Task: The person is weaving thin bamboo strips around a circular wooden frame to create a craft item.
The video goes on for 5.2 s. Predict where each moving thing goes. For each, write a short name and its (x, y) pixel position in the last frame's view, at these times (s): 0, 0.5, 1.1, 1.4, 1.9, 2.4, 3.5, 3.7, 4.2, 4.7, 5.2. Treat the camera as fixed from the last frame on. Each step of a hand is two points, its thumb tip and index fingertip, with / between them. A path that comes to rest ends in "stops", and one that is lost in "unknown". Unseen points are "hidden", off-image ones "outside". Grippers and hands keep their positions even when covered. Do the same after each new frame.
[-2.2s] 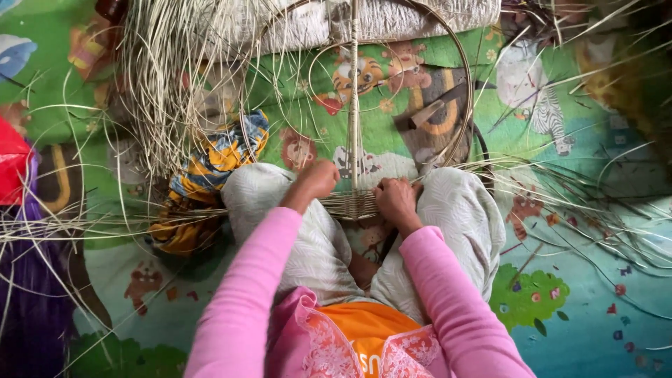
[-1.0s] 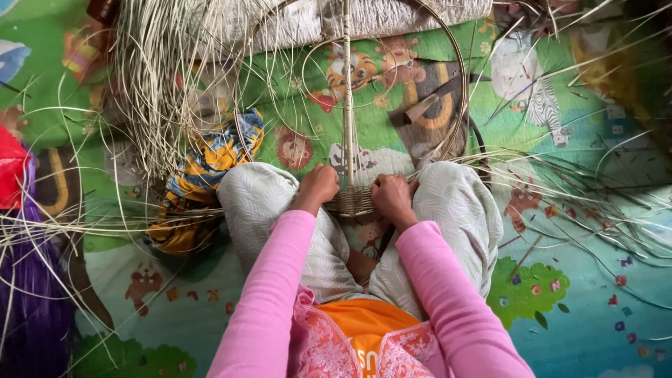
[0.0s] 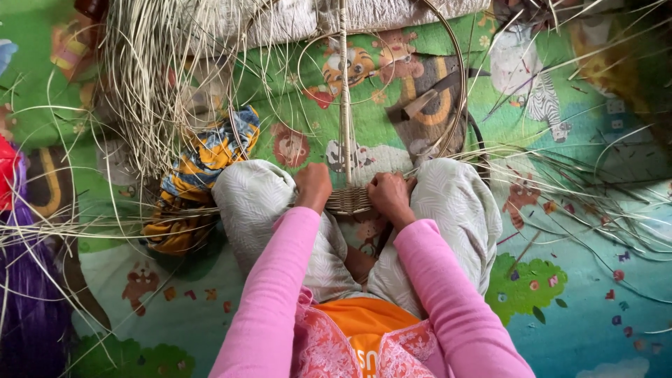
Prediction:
thin bamboo strip: hidden hidden hidden hidden hidden hidden hidden hidden (280, 107) (275, 122) (330, 189)
left hand: (319, 181)/(319, 183) (312, 180)/(315, 182) (313, 183)/(314, 184) (312, 184)/(313, 184) (312, 183)/(315, 183) (347, 171)/(331, 153) (331, 172)/(335, 167) (301, 137)/(304, 136) (295, 125)/(296, 126) (282, 139)/(281, 137) (326, 191)/(329, 187)
right hand: (371, 186)/(375, 190) (381, 186)/(382, 190) (391, 182)/(393, 185) (392, 181)/(396, 183) (407, 152)/(408, 151) (377, 166)/(379, 151) (356, 183)/(360, 167) (370, 168)/(375, 159) (374, 171)/(379, 165) (375, 172)/(379, 165) (333, 193)/(322, 177)

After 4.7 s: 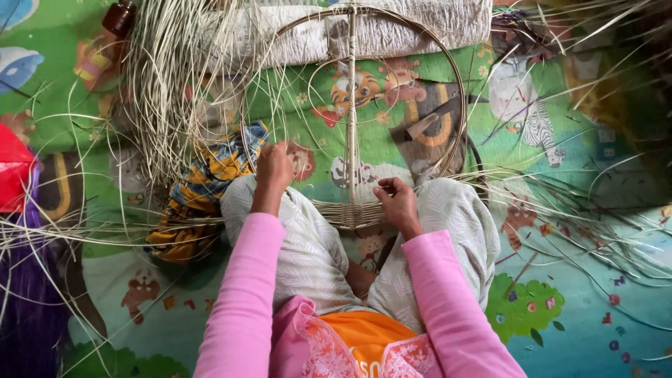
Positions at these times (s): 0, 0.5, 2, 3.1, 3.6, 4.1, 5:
thin bamboo strip: (282, 139) (334, 198) (410, 181) (374, 188) (362, 195) (376, 188) (360, 185)
left hand: (288, 155)/(287, 153) (329, 199)/(333, 197) (234, 172)/(235, 169) (351, 209)/(351, 211) (359, 204)/(354, 209) (334, 206)/(333, 209) (349, 201)/(364, 183)
right hand: (375, 190)/(378, 184) (336, 203)/(326, 186) (593, 181)/(598, 196) (395, 204)/(396, 178) (366, 200)/(366, 200) (414, 174)/(422, 174) (362, 194)/(367, 197)

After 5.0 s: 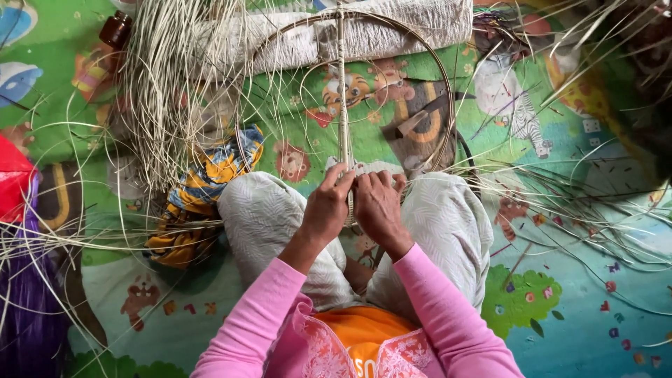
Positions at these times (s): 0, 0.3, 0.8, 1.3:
thin bamboo strip: (353, 176) (352, 182) (368, 186) (346, 157)
left hand: (342, 192)/(356, 174) (349, 188)/(350, 191) (358, 203)/(361, 202) (253, 167)/(261, 158)
right hand: (355, 185)/(359, 188) (353, 186)/(359, 189) (378, 170)/(382, 170) (426, 158)/(431, 159)

